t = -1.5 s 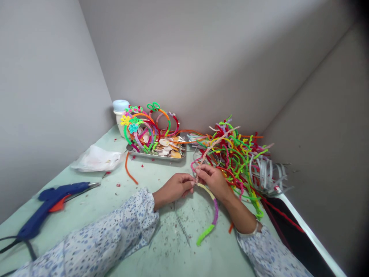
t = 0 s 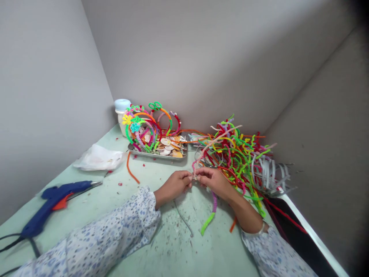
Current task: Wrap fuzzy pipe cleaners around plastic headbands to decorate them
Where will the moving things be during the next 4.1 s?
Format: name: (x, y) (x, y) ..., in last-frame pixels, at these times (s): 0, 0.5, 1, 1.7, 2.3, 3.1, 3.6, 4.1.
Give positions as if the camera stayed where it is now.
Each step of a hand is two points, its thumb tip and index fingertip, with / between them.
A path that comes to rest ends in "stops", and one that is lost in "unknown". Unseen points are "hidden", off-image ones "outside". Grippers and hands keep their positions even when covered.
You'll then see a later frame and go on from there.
peach pipe cleaner: (213, 142) (214, 142) (214, 142) (214, 142) (206, 123) (204, 134) (206, 133) (210, 132)

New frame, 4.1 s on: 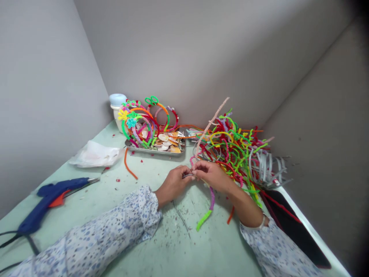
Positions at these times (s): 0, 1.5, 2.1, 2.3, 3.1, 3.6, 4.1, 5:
peach pipe cleaner: (208, 126) (223, 126) (217, 124) (214, 129) (210, 130) (220, 124) (218, 122) (239, 140)

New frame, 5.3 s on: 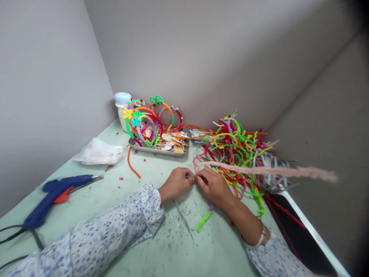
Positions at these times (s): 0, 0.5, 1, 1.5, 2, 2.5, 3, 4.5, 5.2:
peach pipe cleaner: (259, 170) (234, 127) (240, 131) (231, 149) (230, 147) (271, 163) (246, 153) (228, 218) (219, 229)

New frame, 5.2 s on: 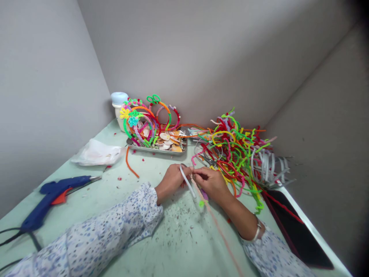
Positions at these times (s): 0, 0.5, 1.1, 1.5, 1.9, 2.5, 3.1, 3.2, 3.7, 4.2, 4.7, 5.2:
headband partly wrapped in green, purple and cream: (195, 181) (196, 181) (196, 182) (197, 181) (198, 181) (198, 181) (203, 176) (203, 174) (206, 172) (205, 175) (199, 178) (199, 178)
peach pipe cleaner: (218, 226) (233, 229) (234, 227) (235, 228) (233, 232) (229, 231) (220, 221) (223, 214) (196, 213) (163, 207) (174, 210) (172, 210)
left hand: (191, 169)/(190, 180) (190, 176)/(191, 181) (191, 177)/(192, 179) (192, 176)/(193, 178) (192, 175)/(192, 178) (193, 175)/(193, 177) (192, 170)/(195, 166) (189, 168)/(193, 164) (196, 178)/(199, 172) (187, 160)/(191, 158) (197, 172)/(195, 175) (195, 172)/(194, 174)
right hand: (197, 175)/(190, 173) (197, 177)/(191, 174) (194, 175)/(193, 175) (194, 174)/(195, 175) (195, 174)/(195, 176) (196, 175)/(196, 176) (201, 167)/(201, 169) (202, 167)/(201, 169) (206, 163)/(205, 164) (203, 166)/(202, 168) (197, 171)/(197, 173) (197, 170)/(197, 175)

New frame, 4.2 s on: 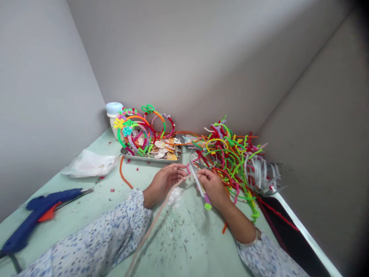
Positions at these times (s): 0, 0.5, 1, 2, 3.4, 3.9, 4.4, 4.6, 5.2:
headband partly wrapped in green, purple and cream: (199, 184) (193, 187) (193, 187) (194, 187) (197, 190) (206, 176) (195, 185) stops
peach pipe cleaner: (156, 220) (168, 223) (166, 223) (165, 224) (165, 225) (167, 204) (174, 168) stops
left hand: (181, 169)/(185, 167) (191, 182)/(189, 184) (189, 181)/(189, 184) (190, 183)/(190, 186) (192, 188)/(193, 190) (183, 170)/(182, 172) (191, 177)/(193, 180) stops
right hand: (197, 175)/(196, 177) (191, 180)/(192, 183) (191, 179)/(192, 184) (193, 181)/(192, 186) (196, 190)/(200, 197) (206, 167)/(204, 171) (194, 177)/(193, 179) stops

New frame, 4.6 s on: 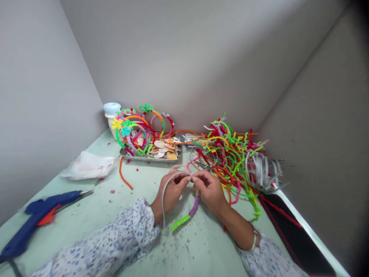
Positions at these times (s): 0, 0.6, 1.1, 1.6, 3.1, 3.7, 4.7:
peach pipe cleaner: (173, 168) (173, 168) (174, 167) (177, 165) (174, 164) (169, 163) (164, 160)

